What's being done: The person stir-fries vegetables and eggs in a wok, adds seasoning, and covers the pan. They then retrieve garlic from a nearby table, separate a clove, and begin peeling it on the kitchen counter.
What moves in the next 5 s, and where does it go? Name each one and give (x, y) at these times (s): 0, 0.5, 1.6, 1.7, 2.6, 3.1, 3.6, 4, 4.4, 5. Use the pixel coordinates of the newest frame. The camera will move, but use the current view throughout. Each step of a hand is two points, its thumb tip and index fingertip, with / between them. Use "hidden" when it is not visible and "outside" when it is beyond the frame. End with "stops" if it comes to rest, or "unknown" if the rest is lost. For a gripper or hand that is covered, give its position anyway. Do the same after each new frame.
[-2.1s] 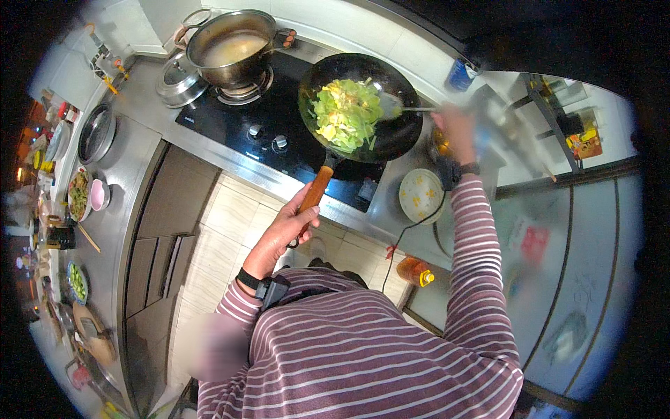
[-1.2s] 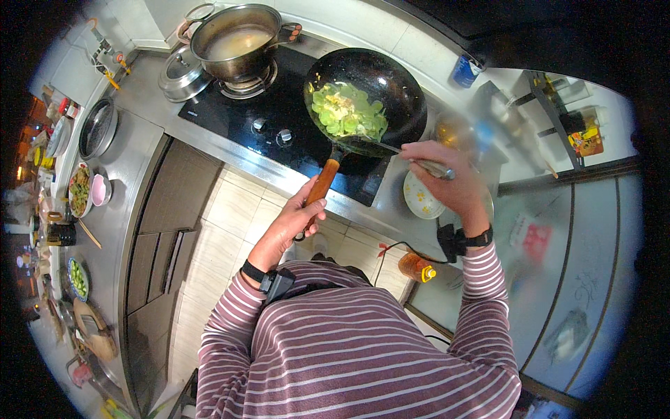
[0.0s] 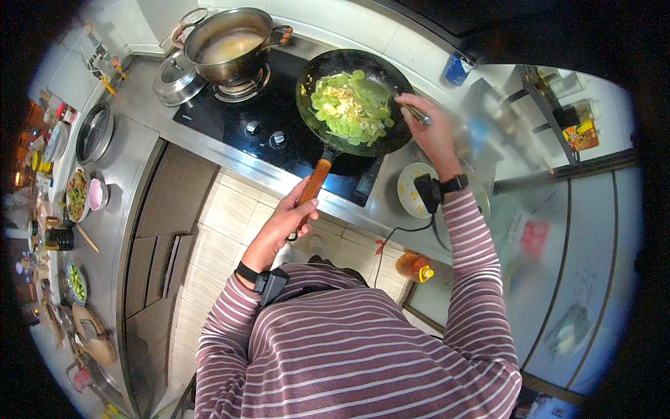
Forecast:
metal spatula: (396, 100) (386, 95) (352, 72) (357, 74) (400, 97) (401, 138) (368, 127) (391, 104) (387, 104) (369, 114)
right hand: (405, 111)/(399, 101) (387, 103)/(384, 91) (362, 60)/(363, 62) (367, 56)/(367, 63) (408, 96)/(407, 88) (421, 150)/(416, 142) (382, 135)/(377, 127) (406, 121)/(404, 112) (399, 119)/(398, 113) (378, 131)/(376, 121)

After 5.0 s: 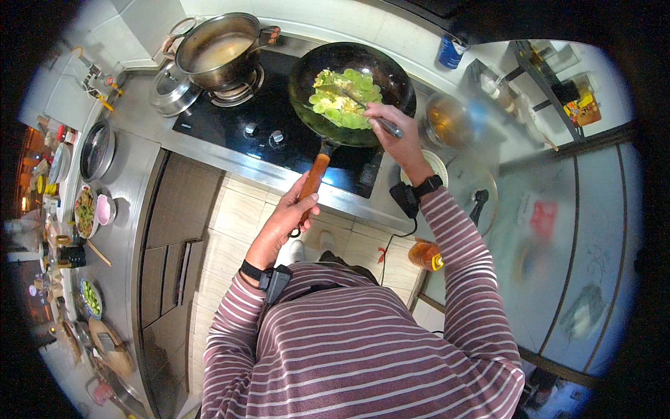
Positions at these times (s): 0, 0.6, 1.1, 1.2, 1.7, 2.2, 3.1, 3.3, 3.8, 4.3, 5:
metal spatula: (362, 105) (390, 102) (405, 91) (394, 96) (384, 85) (447, 174) (432, 197) stops
left hand: (317, 197)/(310, 174) (317, 197)/(310, 173) (317, 197)/(310, 173) (317, 197)/(310, 173) (320, 199)/(308, 174) (315, 200)/(308, 173) (314, 199)/(306, 174) (316, 201)/(307, 174) (299, 193)/(291, 168) (269, 176)/(278, 176) (244, 220)/(245, 221)
right hand: (374, 120)/(370, 111) (406, 118)/(404, 111) (412, 109)/(412, 101) (409, 107)/(409, 99) (392, 102)/(393, 93) (474, 205)/(467, 200) (441, 210)/(436, 205) (429, 203)/(426, 197) (427, 202)/(424, 197) (444, 225)/(432, 218) (466, 205)/(466, 211)

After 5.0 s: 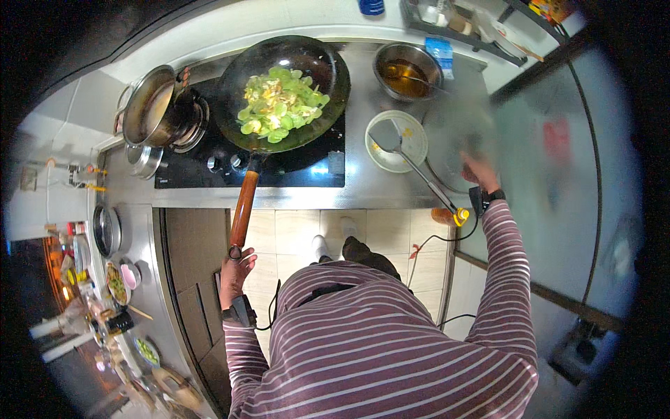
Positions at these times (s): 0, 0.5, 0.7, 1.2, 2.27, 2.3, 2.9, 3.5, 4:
glass lid with black handle: (463, 149) (488, 160) (504, 170) (333, 117) (270, 91) stops
left hand: (237, 247)/(242, 246) (242, 249)/(248, 249) (245, 242)/(249, 241) (212, 272)/(215, 269) (239, 304)/(243, 306) (241, 301)/(246, 304) (268, 317)/(271, 320) (267, 320)/(271, 325) (269, 320)/(273, 326)
right hand: (462, 154)/(465, 160) (498, 174)/(501, 179) (516, 188)/(517, 191) (384, 124)/(390, 126) (310, 74)/(330, 61) (317, 74)/(333, 66) (265, 175)/(271, 159) (261, 149)/(272, 138) (258, 150)/(267, 145)

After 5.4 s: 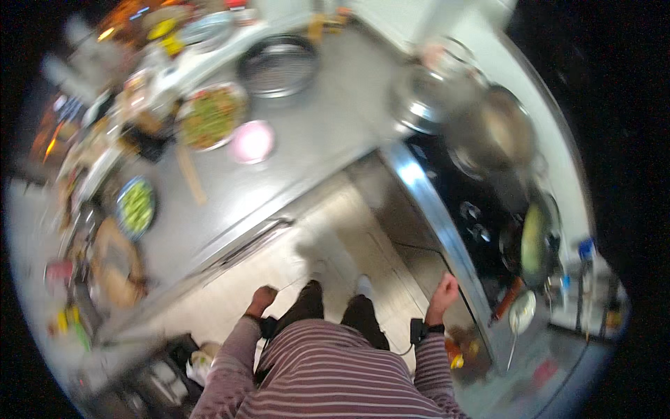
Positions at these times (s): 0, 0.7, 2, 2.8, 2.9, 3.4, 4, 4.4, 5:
left hand: (276, 291)/(273, 295) (262, 269)/(293, 245) outside outside outside outside outside (424, 411)/(422, 408) outside
right hand: (447, 275)/(444, 276) (274, 286)/(261, 267) (214, 338)/(219, 335) (277, 391)/(279, 387) (290, 402)/(292, 399) outside outside outside outside

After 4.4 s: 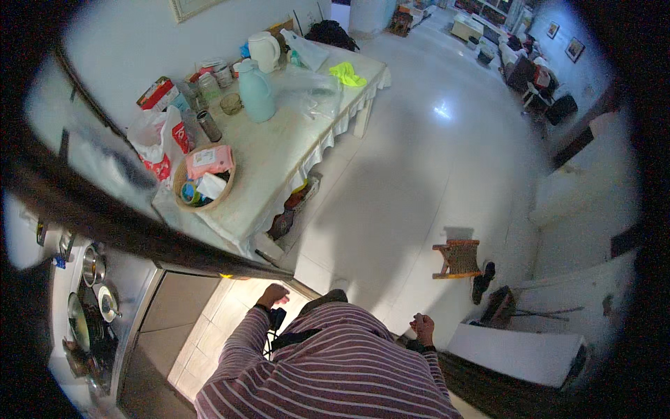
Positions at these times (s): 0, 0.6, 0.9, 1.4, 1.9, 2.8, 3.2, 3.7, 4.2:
round yellow plastic object: hidden hidden hidden (277, 24) (277, 24) (279, 15) (311, 52) stops
left hand: (287, 291)/(288, 292) (340, 172)/(337, 164) (358, 125)/(356, 109) (319, 123)/(314, 122) (320, 134)/(312, 137) (321, 141)/(314, 143) (322, 145)/(312, 150) (322, 141)/(311, 142) (322, 131)/(315, 135)
right hand: (417, 312)/(413, 318) (451, 231)/(445, 237) (438, 148)/(438, 154) (379, 53)/(378, 58) (310, 15)/(311, 16) (283, 16)/(280, 18) (314, 50)/(313, 54) (274, 29)/(273, 33) (279, 34)/(278, 34)

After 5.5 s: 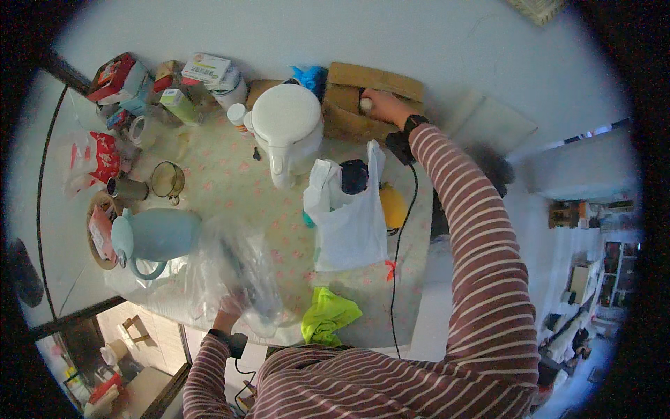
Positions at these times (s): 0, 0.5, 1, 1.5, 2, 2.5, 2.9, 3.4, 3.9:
white garlic bulb: (366, 104) (405, 97) (329, 332) (181, 415) outside (135, 406) (119, 399) (107, 396) (83, 379)
left hand: (248, 300)/(245, 290) (242, 289)/(237, 278) (252, 295)/(246, 280) outside/(170, 410) outside/(148, 413) (133, 410)/(132, 401) (120, 401)/(117, 397) (106, 397)/(104, 394) (82, 381)/(82, 377)
right hand: (364, 111)/(359, 95) (418, 79)/(390, 87) (353, 301)/(303, 322) (173, 397)/(175, 410) outside/(153, 410) (128, 404)/(134, 401) (116, 397)/(120, 394) (104, 394)/(106, 392) (77, 373)/(82, 376)

